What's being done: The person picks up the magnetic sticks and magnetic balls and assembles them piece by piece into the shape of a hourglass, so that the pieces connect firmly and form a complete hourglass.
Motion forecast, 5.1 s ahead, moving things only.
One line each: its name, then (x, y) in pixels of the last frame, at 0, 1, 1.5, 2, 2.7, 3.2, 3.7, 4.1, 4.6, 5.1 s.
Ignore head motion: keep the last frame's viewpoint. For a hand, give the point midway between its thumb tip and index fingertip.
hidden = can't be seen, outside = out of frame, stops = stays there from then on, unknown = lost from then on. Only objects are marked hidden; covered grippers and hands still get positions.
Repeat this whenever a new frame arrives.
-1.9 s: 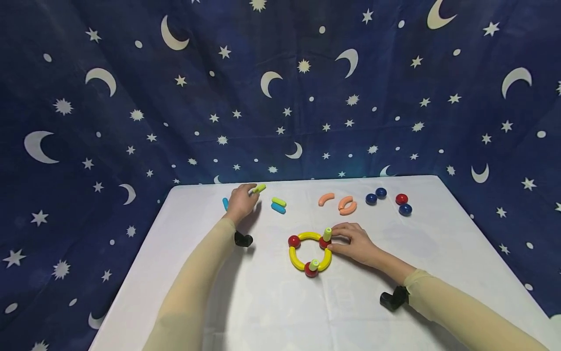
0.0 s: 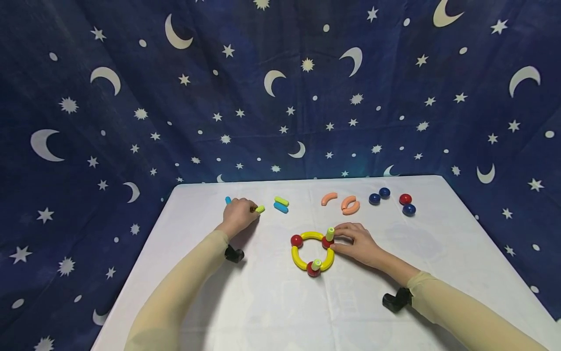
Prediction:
lime green magnetic stick: (259, 210) (292, 228) (296, 232) stops
left hand: (259, 212) (295, 231) (299, 234) (299, 236) (298, 241) stops

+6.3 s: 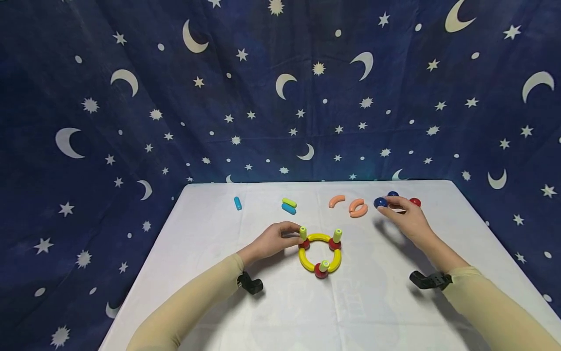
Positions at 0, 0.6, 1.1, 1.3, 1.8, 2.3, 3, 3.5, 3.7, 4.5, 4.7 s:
dark blue magnetic ball: (380, 204) (324, 212) (306, 222) (305, 222) (303, 224) (304, 224) (304, 224) (304, 224) (303, 224) (309, 230) (312, 233)
right hand: (385, 204) (325, 213) (308, 223) (306, 223) (306, 224) (324, 219) (346, 232) (328, 268) (324, 267) (320, 258) (320, 258)

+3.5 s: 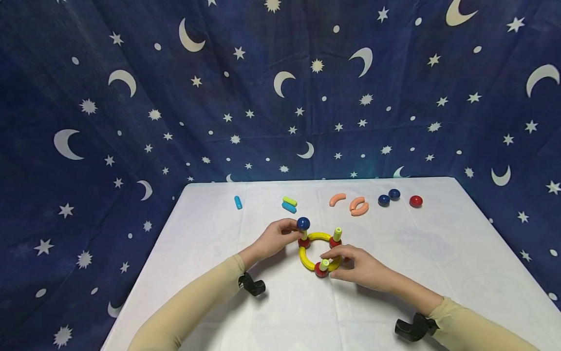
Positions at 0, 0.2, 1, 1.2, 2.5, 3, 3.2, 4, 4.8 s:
dark blue magnetic ball: (303, 223) (303, 223) (309, 229) (312, 232) (316, 240) (316, 240) (316, 238) (313, 233) (313, 233)
left hand: (306, 233) (307, 233) (310, 236) (311, 237) (314, 242) (308, 241) (308, 239) (308, 232) (314, 237)
right hand: (328, 267) (324, 267) (320, 257) (320, 257) (322, 259) (347, 244) (342, 243) (340, 251) (333, 244)

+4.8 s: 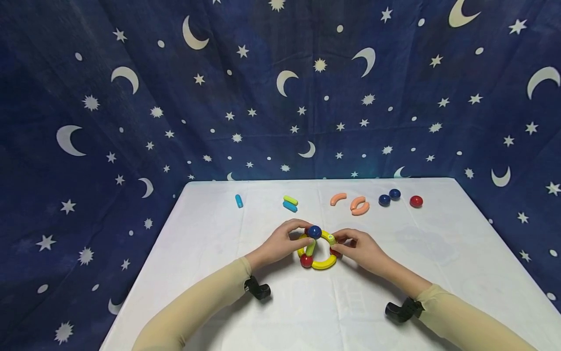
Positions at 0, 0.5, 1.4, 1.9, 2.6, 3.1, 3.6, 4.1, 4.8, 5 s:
left hand: (316, 236) (317, 237) (319, 238) (319, 238) (319, 238) (316, 241) (309, 256) (303, 237) (293, 209) (293, 209)

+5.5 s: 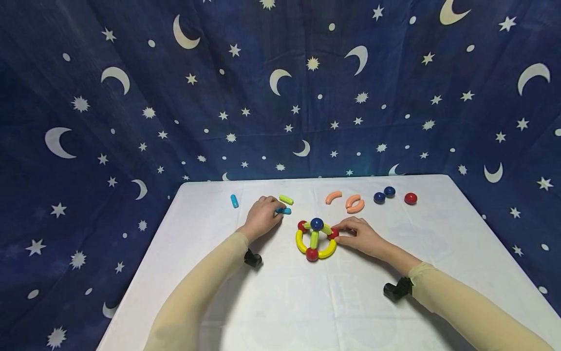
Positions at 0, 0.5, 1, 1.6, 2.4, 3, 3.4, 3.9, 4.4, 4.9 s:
light blue magnetic stick: (284, 211) (281, 215) (281, 215) (280, 215) (295, 208) (306, 212) stops
left hand: (285, 212) (283, 216) (281, 216) (280, 217) (297, 214) (309, 217) (311, 217) (313, 220) (313, 222) (312, 238)

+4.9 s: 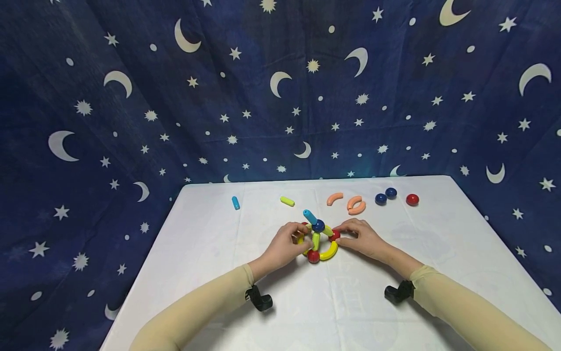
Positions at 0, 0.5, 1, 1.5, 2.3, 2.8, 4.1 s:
light blue magnetic stick: (309, 216) (310, 215) (310, 211) (314, 211) (322, 216) (328, 217) (332, 219)
left hand: (313, 240) (315, 257) (307, 249) (298, 241) (304, 230) (311, 227) (237, 198)
right hand: (338, 236) (337, 234) (335, 244) (330, 257) (320, 269) (345, 243) (342, 248)

